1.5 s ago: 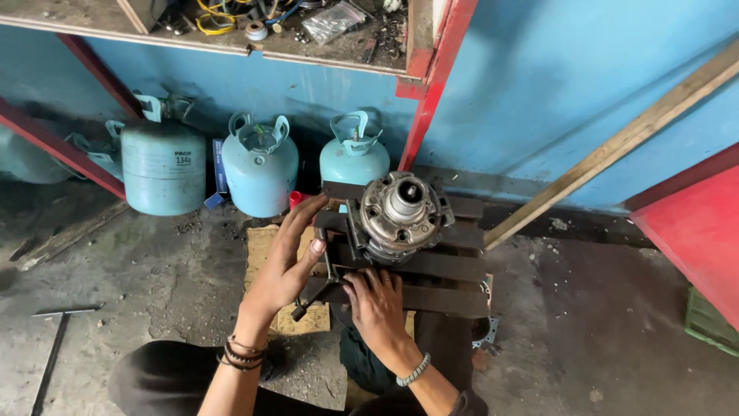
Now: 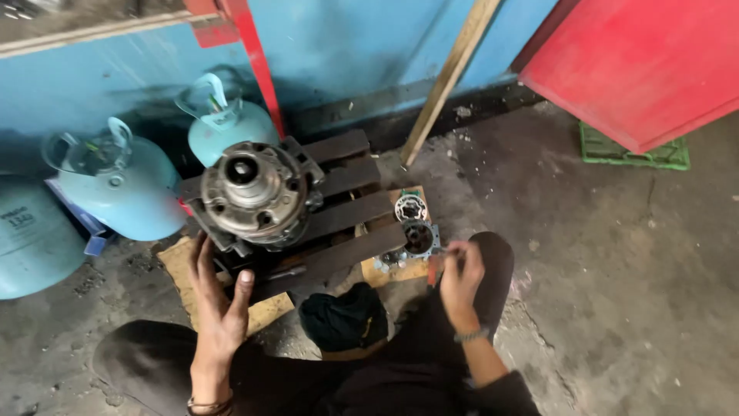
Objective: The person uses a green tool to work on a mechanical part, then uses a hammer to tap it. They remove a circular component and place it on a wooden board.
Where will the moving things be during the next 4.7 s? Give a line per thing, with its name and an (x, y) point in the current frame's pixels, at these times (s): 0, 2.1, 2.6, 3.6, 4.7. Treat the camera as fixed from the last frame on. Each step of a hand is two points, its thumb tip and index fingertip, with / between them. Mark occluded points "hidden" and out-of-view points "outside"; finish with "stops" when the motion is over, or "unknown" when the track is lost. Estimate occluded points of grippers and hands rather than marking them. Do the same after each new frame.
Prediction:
metal AC compressor: (254, 196) (254, 196) (254, 196) (254, 196) (231, 200)
red-handled claw hammer: (434, 272) (424, 283) (432, 280) (541, 202) (350, 207)
left hand: (250, 270)/(211, 235) (407, 309)/(412, 297) (413, 300)/(415, 292) (346, 304)/(352, 301) (220, 192)/(191, 154)
right hand: (448, 256)/(446, 247) (410, 298)/(417, 288) (431, 283)/(436, 275) (547, 197)/(540, 191) (351, 206)/(334, 213)

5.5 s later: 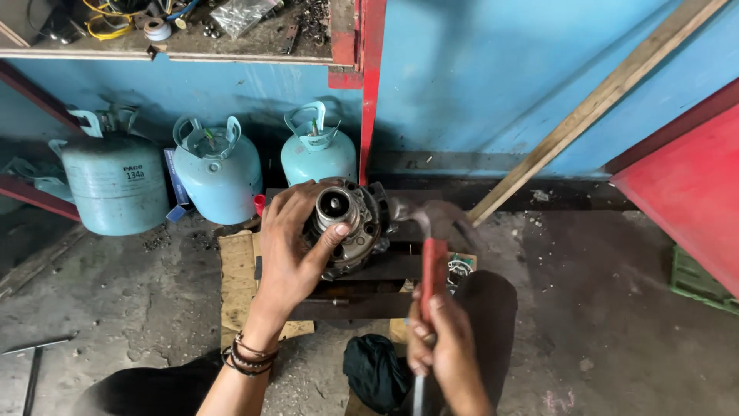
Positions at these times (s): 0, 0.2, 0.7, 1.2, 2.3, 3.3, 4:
metal AC compressor: (342, 228) (346, 223) (350, 225) (349, 223) (356, 223) (350, 226) (340, 232)
red-handled claw hammer: (431, 295) (418, 303) (411, 320) (409, 326) (416, 323) (405, 321) (434, 311)
left hand: (355, 229)/(338, 191) (354, 225)/(337, 189) (365, 223)/(338, 185) (379, 228)/(362, 172) (379, 221)/(365, 184) (379, 219)/(364, 184) (362, 233)/(366, 196)
right hand: (434, 302)/(411, 296) (422, 317)/(401, 306) (416, 326)/(395, 314) (413, 332)/(393, 320) (418, 328)/(402, 316) (413, 322)/(393, 313) (439, 308)/(419, 302)

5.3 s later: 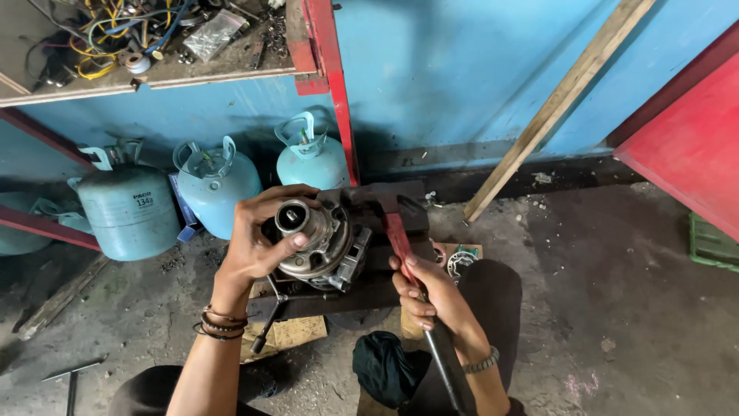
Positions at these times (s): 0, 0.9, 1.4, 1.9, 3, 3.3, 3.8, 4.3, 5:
metal AC compressor: (320, 243) (326, 243) (331, 246) (329, 249) (345, 241) (353, 236) (352, 239) stops
red-handled claw hammer: (412, 275) (417, 263) (400, 253) (388, 257) (442, 248) (455, 251) (445, 267) (434, 270) (442, 262)
left hand: (309, 241)/(314, 215) (323, 251)/(321, 207) (361, 241)/(295, 191) (347, 245)/(311, 207) (309, 247)/(325, 196) (321, 238)/(321, 181) (308, 223)/(317, 196) (299, 221)/(313, 197) (305, 224)/(315, 208)
right hand: (414, 256)/(397, 266) (419, 255)/(402, 263) (380, 231)/(385, 238) (370, 235)/(373, 240) (408, 246)/(434, 239) (417, 246)/(444, 243) (402, 266)/(433, 252) (394, 271)/(421, 260) (408, 262)/(430, 251)

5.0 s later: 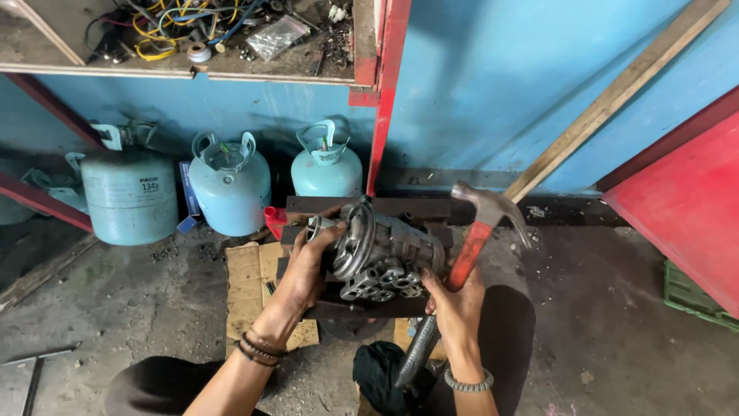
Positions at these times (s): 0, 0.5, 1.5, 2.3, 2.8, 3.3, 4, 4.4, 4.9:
red-handled claw hammer: (457, 278) (445, 289) (447, 298) (450, 291) (449, 288) (456, 289) (462, 286) stops
left hand: (338, 228)/(343, 213) (330, 220)/(344, 198) (329, 214)/(332, 218) (326, 230)/(333, 224) (319, 230)/(329, 229) (316, 237)/(323, 236) (333, 236)/(342, 229) (331, 234)/(340, 227) (329, 232)/(335, 219)
right hand: (425, 275)/(446, 267) (406, 291)/(435, 280) (404, 296)/(438, 290) (410, 287)/(442, 281) (409, 288)/(443, 279) (417, 290)/(448, 281) stops

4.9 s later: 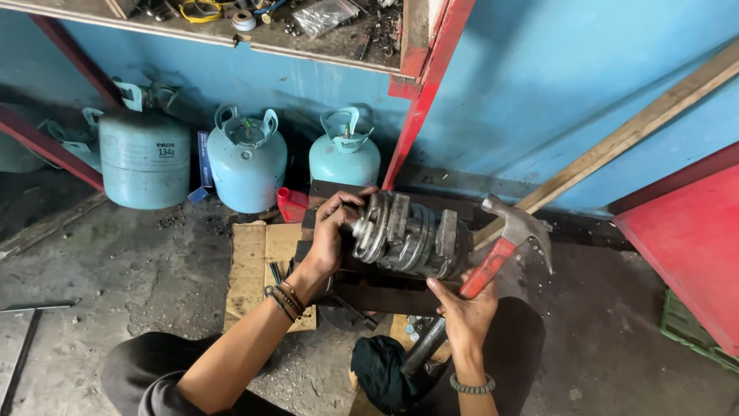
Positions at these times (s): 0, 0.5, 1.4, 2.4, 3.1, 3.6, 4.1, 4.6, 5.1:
red-handled claw hammer: (475, 284) (510, 308) (407, 315) (457, 257) (461, 250) (463, 247) (464, 248) (472, 255) (454, 283)
left hand: (352, 218)/(361, 206) (357, 212)/(343, 214) (356, 212)/(346, 222) (355, 209)/(352, 223) (355, 209)/(351, 222) (353, 210)/(351, 221) (352, 210)/(351, 220) (352, 212)/(352, 224) (356, 215)/(348, 227)
right hand: (434, 284)/(466, 277) (500, 305)/(490, 297) (387, 320)/(390, 312) (442, 231)/(438, 249) (445, 219)/(448, 239) (443, 216)/(444, 235) (447, 217)/(450, 237) (453, 224)/(463, 246) (442, 274)/(437, 276)

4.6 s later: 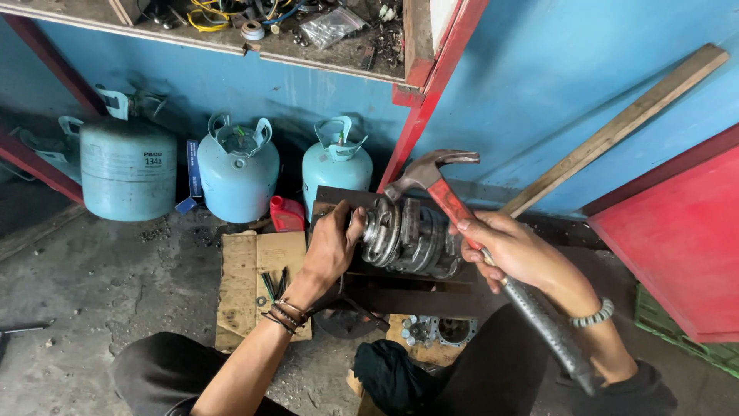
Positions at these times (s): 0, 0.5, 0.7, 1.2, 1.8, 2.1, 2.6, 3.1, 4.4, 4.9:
red-handled claw hammer: (479, 246) (463, 272) (460, 275) (456, 284) (447, 300) (437, 307) (482, 254) (486, 227) (496, 228) (497, 228)
right hand: (461, 218)/(470, 238) (452, 265)/(446, 267) (447, 273)/(443, 278) (441, 282)/(438, 286) (435, 301)/(429, 299) (426, 309)/(422, 305) (470, 227)/(457, 240) (464, 197)/(458, 214) (465, 203)/(487, 221) (467, 201)/(489, 220)

